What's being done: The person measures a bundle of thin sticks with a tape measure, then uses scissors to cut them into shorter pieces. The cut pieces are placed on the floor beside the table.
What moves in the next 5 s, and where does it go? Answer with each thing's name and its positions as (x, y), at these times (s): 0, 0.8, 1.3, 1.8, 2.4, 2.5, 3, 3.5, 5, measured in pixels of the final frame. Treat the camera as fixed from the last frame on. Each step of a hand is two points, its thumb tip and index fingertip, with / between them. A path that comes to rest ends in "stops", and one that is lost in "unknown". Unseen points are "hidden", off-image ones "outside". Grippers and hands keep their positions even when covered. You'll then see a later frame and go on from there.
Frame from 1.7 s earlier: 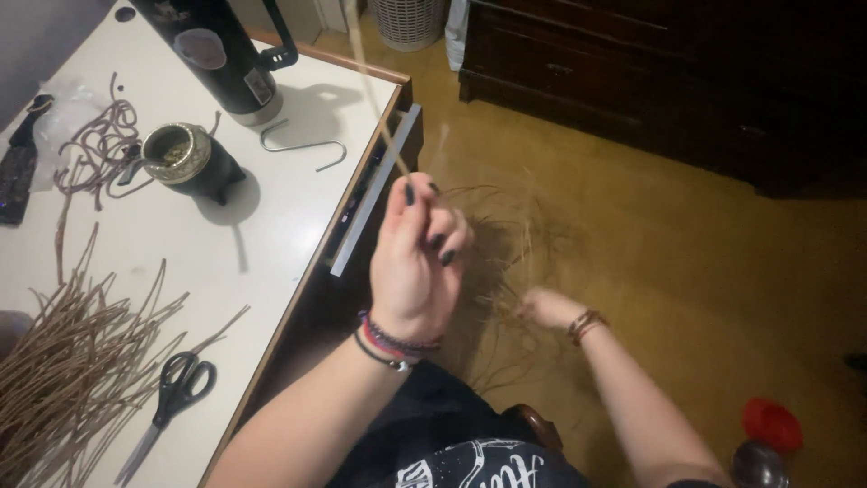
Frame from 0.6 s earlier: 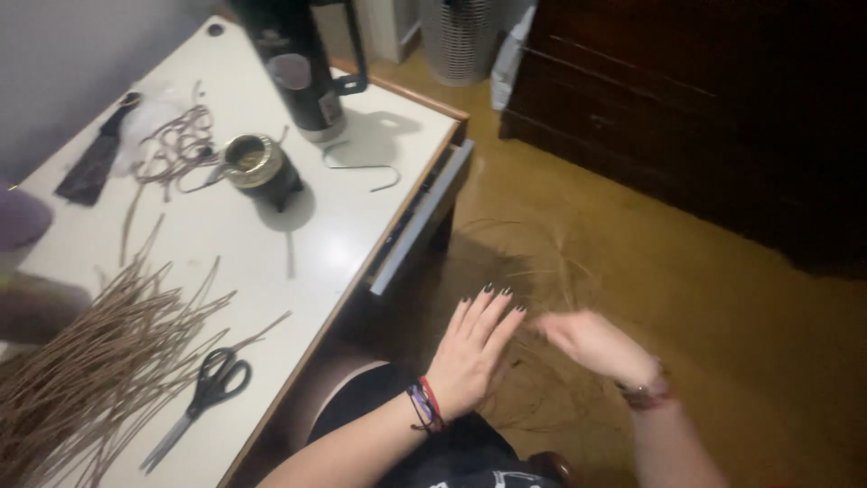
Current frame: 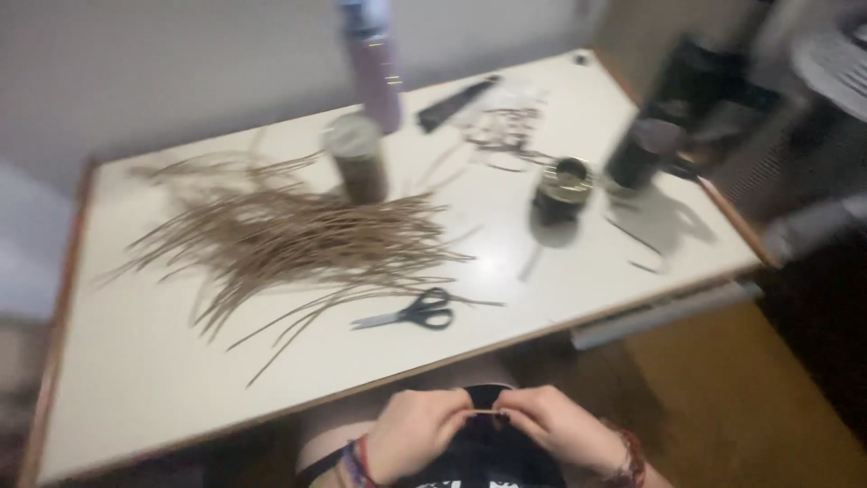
yellow tape measure: hidden (350, 472) (332, 473) outside outside (300, 483) (245, 449) (202, 487) outside
small bunch of long thin sticks: (485, 412) (340, 421) (387, 376) (331, 455) (312, 471) (311, 466) (258, 435) (213, 474) (221, 472)
left hand: (470, 415)/(463, 417) outside outside (281, 482)/(270, 476) (286, 471)/(296, 457) (273, 457)/(283, 450) (81, 440)/(83, 425) outside outside
right hand: (500, 414)/(502, 429) (357, 427)/(363, 441) (410, 386)/(412, 387) (359, 475)/(362, 482) (340, 481)/outside (344, 481)/(335, 454) (385, 433)/(375, 439) (396, 440)/(394, 453) (394, 434)/(389, 439)

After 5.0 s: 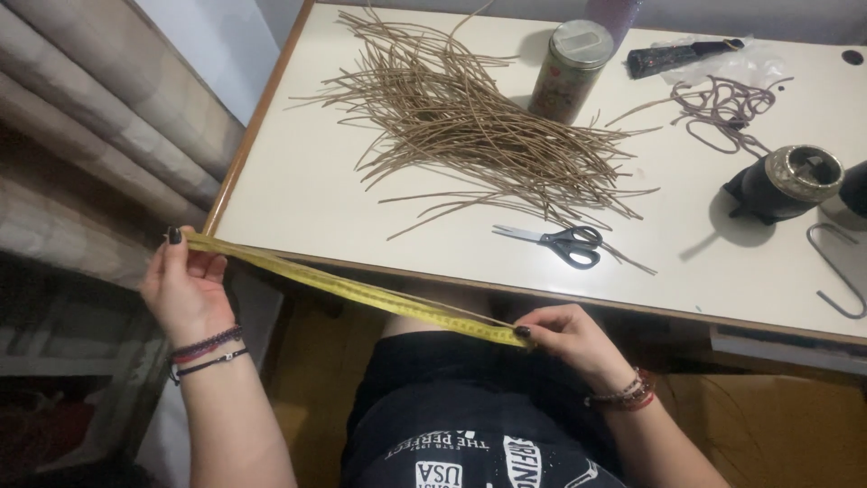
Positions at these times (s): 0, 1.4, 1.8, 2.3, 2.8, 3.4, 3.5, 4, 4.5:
black-handled scissors: (557, 241) (557, 241) (555, 240) (555, 260) (594, 276) (625, 258) (595, 257) (512, 109) (551, 343)
yellow tape measure: (355, 291) (387, 362) (458, 334) (447, 359) stops
small bunch of long thin sticks: (373, 289) (374, 344) (459, 335) (461, 301) (469, 253) (490, 264) (495, 279) (491, 291) (496, 252)
left hand: (179, 234)/(185, 234) (486, 340)/(477, 348) (437, 341)/(434, 350) (439, 312)/(448, 323) (449, 265)/(449, 289) (469, 275)/(475, 294) (474, 286)/(480, 305) (470, 299)/(476, 316) (479, 259)/(487, 280)
right hand: (519, 332)/(509, 335) (490, 342)/(493, 342) (594, 253)/(576, 232) (581, 288)/(568, 252) (608, 294)/(596, 270) (614, 276)/(623, 244) (596, 275)/(603, 253) (548, 116)/(534, 100) (560, 381)/(542, 357)

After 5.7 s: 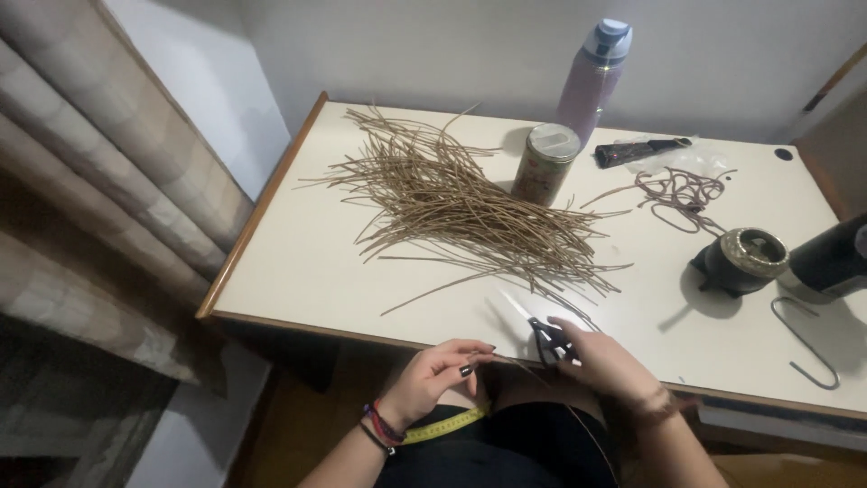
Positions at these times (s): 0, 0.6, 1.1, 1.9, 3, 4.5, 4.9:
black-handled scissors: (540, 332) (536, 325) (536, 325) (536, 325) (567, 333) (542, 339) (542, 339)
small bunch of long thin sticks: (488, 359) (476, 323) (491, 358) (445, 359) (462, 357) (459, 364) (476, 344)
left hand: (468, 369)/(471, 395) (481, 325)/(501, 320) (480, 330)/(498, 326) (318, 305)/(235, 279) (451, 365)/(460, 379) (471, 360)/(473, 384) (473, 337)/(490, 330)
right hand: (563, 367)/(547, 319) (556, 349)/(539, 358) (507, 383)/(490, 389) (544, 385)/(543, 386) (560, 365)/(556, 346) (535, 365)/(529, 392) (495, 371)/(493, 411)

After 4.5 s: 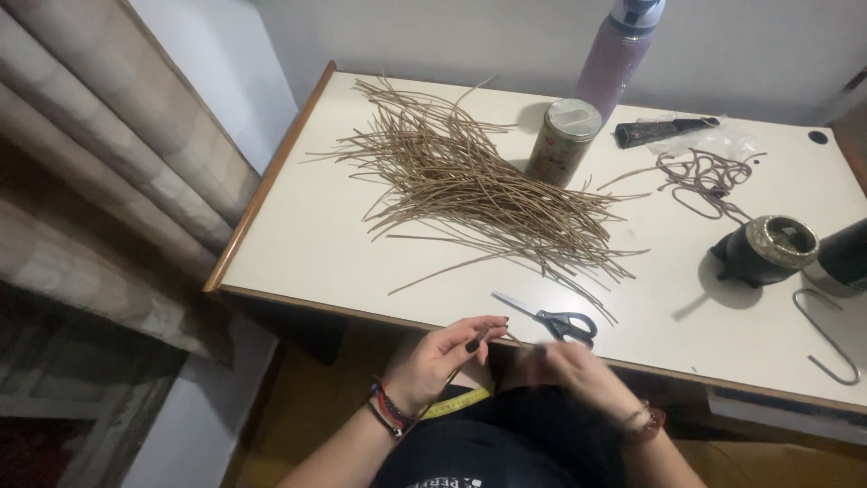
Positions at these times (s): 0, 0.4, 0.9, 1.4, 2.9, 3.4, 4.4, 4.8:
black-handled scissors: (550, 321) (550, 321) (550, 321) (550, 321) (537, 389) (521, 382) (551, 313) (551, 313)
small bunch of long thin sticks: (467, 346) (484, 326) (484, 316) (417, 316) (474, 343) (490, 373) (487, 324) (482, 333)
left hand: (479, 341)/(480, 366) (482, 318)/(499, 311) (482, 302)/(496, 306) (313, 242)/(318, 241) (466, 346)/(471, 369) (492, 377)/(499, 395) (478, 326)/(482, 351) (478, 307)/(498, 302)
right hand: (544, 348)/(536, 374) (503, 353)/(500, 392) (499, 359)/(492, 326) (533, 375)/(542, 396) (531, 419)/(521, 412) (524, 413)/(506, 407) (545, 363)/(549, 389) (503, 372)/(500, 381)

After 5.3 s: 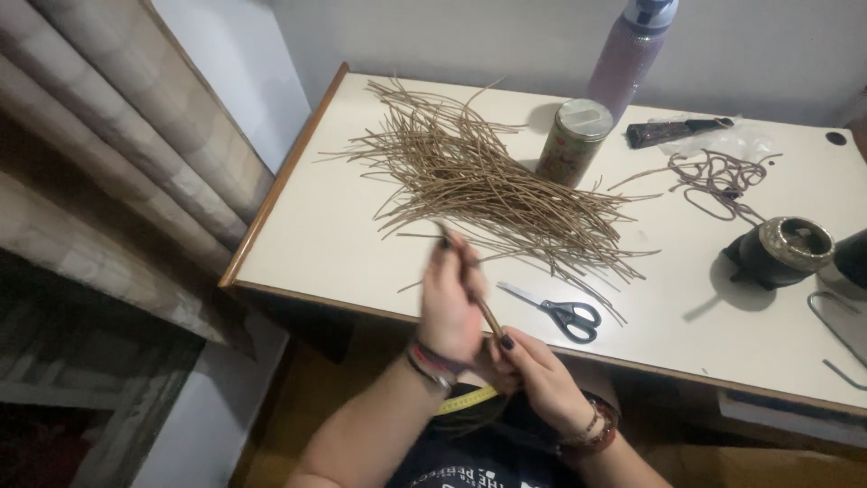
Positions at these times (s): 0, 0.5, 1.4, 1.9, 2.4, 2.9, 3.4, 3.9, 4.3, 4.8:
black-handled scissors: (557, 312) (557, 312) (557, 316) (546, 388) (530, 386) (560, 315) stops
small bunch of long thin sticks: (485, 312) (437, 336) (481, 346) (496, 358) (505, 377) (497, 347) (472, 324) (488, 312) (441, 280) (488, 376)
left hand: (455, 247)/(461, 240) (327, 276)/(275, 262) (467, 353)/(475, 370) (486, 362)/(489, 382) (506, 378)/(502, 402) (496, 354)/(495, 376) (468, 299)/(480, 295) (489, 296)/(499, 299) (373, 196)/(380, 203) (466, 344)/(449, 275)
right hand: (503, 337)/(501, 368) (544, 371)/(531, 368) (585, 333)/(584, 328) (541, 419)/(529, 407) (525, 420)/(513, 408) (577, 330)/(572, 314) (512, 365)/(508, 380) (510, 361)/(509, 378) (510, 348)/(513, 375) (510, 378)/(525, 384)

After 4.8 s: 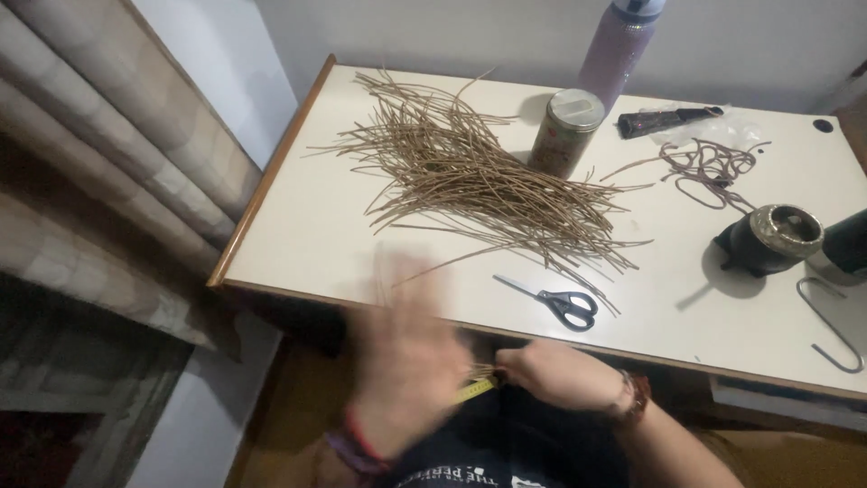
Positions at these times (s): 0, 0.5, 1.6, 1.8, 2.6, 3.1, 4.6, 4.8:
black-handled scissors: (554, 302) (551, 300) (525, 368) (524, 371) (562, 307) stops
small bunch of long thin sticks: (481, 371) (481, 340) (491, 355) (495, 363) (464, 342) (475, 319) (384, 429) (424, 407)
left hand: (458, 341)/(438, 272) (469, 347)/(473, 363) (489, 360)/(484, 383) (492, 369)/(488, 391) (481, 328)/(503, 302) (466, 292)/(488, 293) (518, 407)/(508, 380) (513, 382)/(507, 389)
right hand: (503, 373)/(518, 378) (577, 298)/(573, 288) (518, 402)/(507, 388) (522, 405)/(504, 388) (552, 340)/(536, 349) (495, 365)/(487, 362) (511, 398)/(518, 406) (580, 322)/(579, 294)

